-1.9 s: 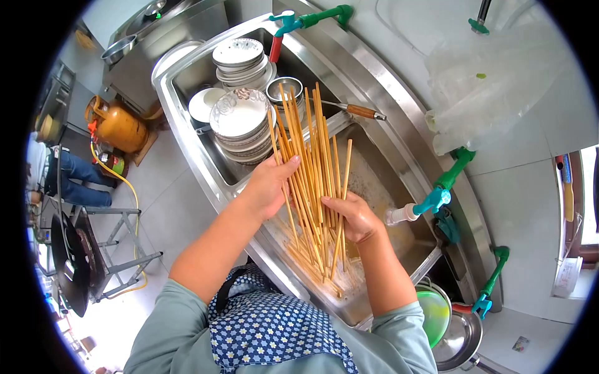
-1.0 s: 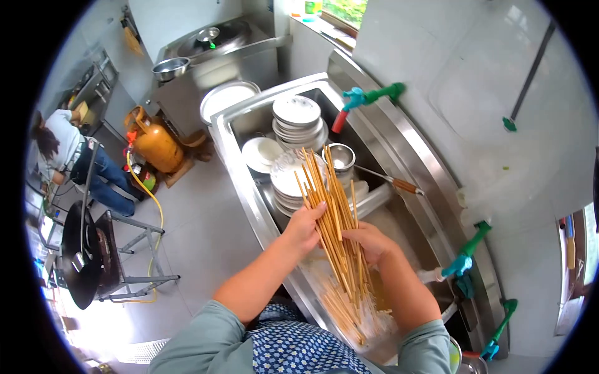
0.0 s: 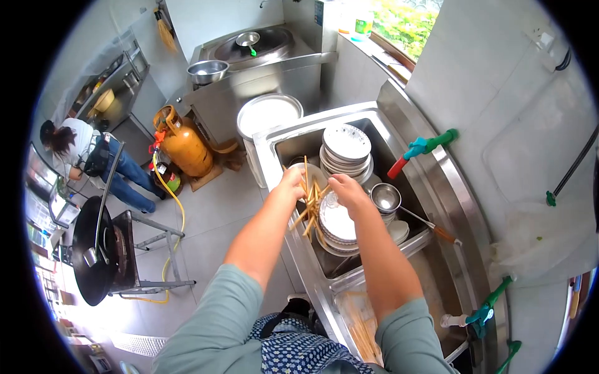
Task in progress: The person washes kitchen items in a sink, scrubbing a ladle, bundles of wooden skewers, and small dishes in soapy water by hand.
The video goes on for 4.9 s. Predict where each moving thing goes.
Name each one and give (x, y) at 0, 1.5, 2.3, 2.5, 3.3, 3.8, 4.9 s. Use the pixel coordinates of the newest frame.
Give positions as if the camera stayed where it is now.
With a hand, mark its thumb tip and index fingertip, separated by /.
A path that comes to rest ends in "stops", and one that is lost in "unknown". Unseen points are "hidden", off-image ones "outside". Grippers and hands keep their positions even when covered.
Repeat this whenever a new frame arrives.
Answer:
bundle of long wooden chopsticks: hidden (364, 316) (379, 320) (392, 318) (405, 308) (408, 302) (417, 302)
left hand: (303, 168)/(313, 169) (380, 295)/(384, 276) (376, 307)/(380, 298) (377, 323)/(377, 317) (409, 316)/(413, 309) (413, 310)/(419, 294) (423, 309)/(429, 291)
right hand: (329, 180)/(331, 180) (358, 331)/(373, 316) (376, 333)/(382, 325) (386, 337)/(392, 330) (407, 327)/(406, 315) (413, 319)/(412, 314) (420, 319)/(420, 310)

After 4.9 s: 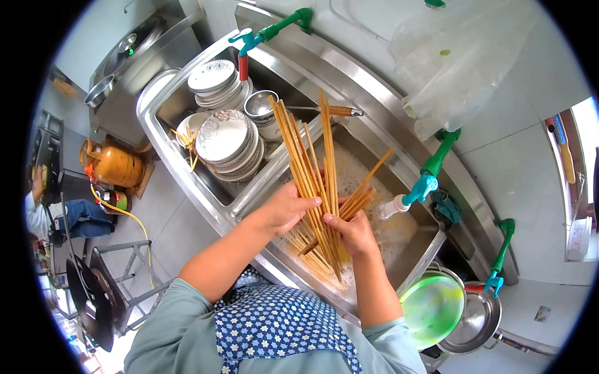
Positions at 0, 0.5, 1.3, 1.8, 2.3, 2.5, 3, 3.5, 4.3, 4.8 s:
bundle of long wooden chopsticks: (315, 194) (324, 187) (326, 175) (309, 157) (300, 158) (293, 153) (287, 146) (268, 140) (279, 153) (289, 149)
left hand: (321, 200)/(328, 177) (322, 201)/(323, 184) (322, 182)/(332, 169) (309, 146)/(317, 124) (314, 150)/(309, 136) (300, 135)/(292, 127) (299, 131)/(289, 122) (278, 121)/(267, 113) (292, 135)/(281, 127) (313, 148)/(307, 140)
right hand: (328, 214)/(331, 204) (315, 222)/(315, 203) (315, 203)/(316, 185) (308, 167)/(303, 150) (294, 167)/(289, 160) (305, 166)/(312, 154) (327, 206)/(333, 198) (354, 232)/(355, 226) (363, 209)/(351, 207) (350, 202)/(332, 193)

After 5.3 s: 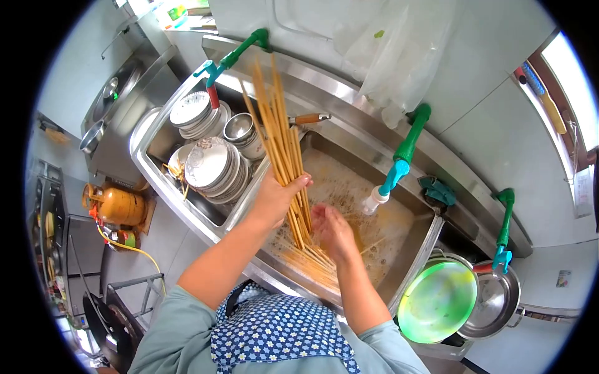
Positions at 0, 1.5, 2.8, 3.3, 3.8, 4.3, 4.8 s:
bundle of long wooden chopsticks: (285, 164) (292, 170) (296, 176) (307, 182) (300, 180) stops
left hand: (306, 176)/(296, 161) (311, 177)/(303, 163) (315, 198)/(309, 176) (319, 207)/(314, 185) (312, 208)/(309, 188) (310, 213)/(304, 189) (306, 206)/(308, 190)
right hand: (329, 209)/(317, 205) (336, 220)/(333, 221) (313, 175)/(320, 159) (322, 159)/(324, 163) (331, 165)/(330, 159) (352, 160)/(347, 162) (307, 189)/(305, 177)

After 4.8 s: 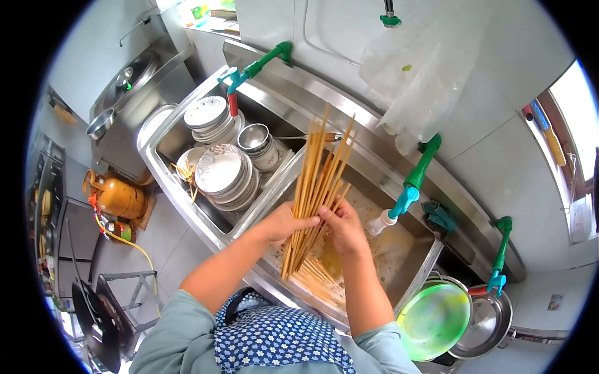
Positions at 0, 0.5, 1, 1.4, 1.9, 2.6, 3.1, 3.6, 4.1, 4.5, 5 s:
bundle of long wooden chopsticks: (313, 201) (308, 196) (302, 199) (305, 198) (301, 204) (308, 197) (222, 198) (187, 171) stops
white dish with patterned rim: hidden (345, 279) (345, 279) (345, 279) (345, 279) (345, 279) (345, 279) (345, 279) (350, 275) (347, 279) (359, 269)
left hand: (318, 223)/(321, 208) (310, 213)/(314, 200) (298, 208)/(304, 193) (303, 209)/(307, 195) (296, 210)/(303, 196) (315, 225)/(313, 199) (224, 185)/(225, 180) (180, 146)/(182, 150) (243, 211)/(242, 189) (266, 241)/(270, 226) (274, 254)/(280, 241)
right hand: (322, 207)/(320, 195) (315, 197)/(315, 183) (308, 196)/(306, 183) (310, 193)/(307, 184) (316, 190)/(312, 179) (314, 184)/(305, 185) (305, 215)/(307, 200) (317, 269)/(325, 257) (363, 255)/(358, 246) (364, 273)/(366, 264) (378, 272)/(383, 261)

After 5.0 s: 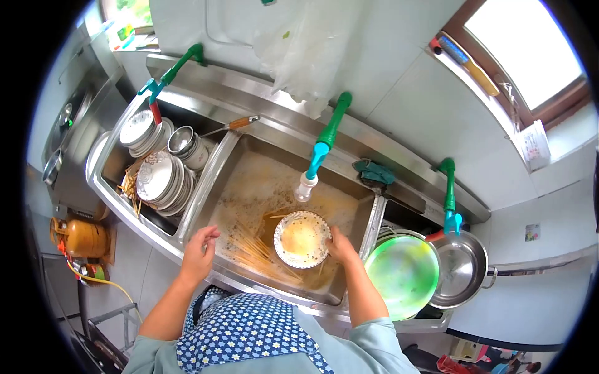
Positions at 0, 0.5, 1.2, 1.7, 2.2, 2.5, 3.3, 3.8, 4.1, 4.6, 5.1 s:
bunch of short wooden chopsticks: (255, 252) (255, 252) (255, 252) (255, 252) (255, 252) (255, 252) (255, 252) (255, 252) (255, 252) (252, 259) (266, 246)
white dish with patterned rim: (302, 239) (337, 249) (426, 302) (435, 310) (440, 310) (445, 319) (371, 312) (335, 226) (324, 210) stops
left hand: (212, 240)/(214, 227) (216, 259)/(218, 247) (234, 273)/(241, 264) (256, 301)/(261, 291) (289, 282)/(297, 274) (293, 292)/(302, 285) (233, 327)/(236, 319) (182, 262)/(186, 253) (164, 243)/(167, 234) (164, 252)/(166, 245) (184, 244)/(187, 236)
right hand: (326, 240)/(328, 229) (356, 261)/(358, 250) (422, 321)/(427, 314) (425, 323)/(428, 317) (425, 315)/(422, 307) (429, 322)/(427, 312) (387, 322)/(398, 310) (337, 242)/(339, 233) (305, 229)/(312, 231) (248, 268)/(251, 253) (251, 251)/(255, 231)

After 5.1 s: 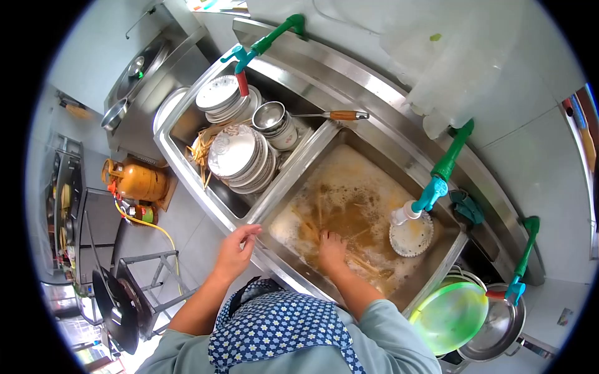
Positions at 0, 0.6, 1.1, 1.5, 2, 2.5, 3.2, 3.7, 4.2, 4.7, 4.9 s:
bunch of short wooden chopsticks: (337, 251) (353, 232) (327, 250) (324, 250) (334, 253) (320, 256) stops
small purple plastic bowl: hidden hidden hidden hidden (409, 310) (386, 270) (419, 240) (403, 234) stops
left hand: (253, 236)/(258, 228) (275, 233)/(282, 226) (289, 232)/(295, 225) (283, 234)/(290, 226) (286, 234)/(292, 228) (281, 233)/(287, 227) (277, 234)/(283, 228) (272, 236)/(278, 228) (279, 237)/(286, 230) (276, 239)/(282, 231) (271, 235)/(277, 227)
right hand: (318, 249)/(329, 230) (342, 236)/(356, 231) (318, 250)/(321, 238) (360, 215)/(359, 211) (329, 247)/(341, 237) (371, 263)/(380, 259) (426, 253)/(425, 256) (393, 254)/(407, 258) (367, 252)/(369, 249) (342, 234)/(347, 231) (343, 227)/(345, 223)

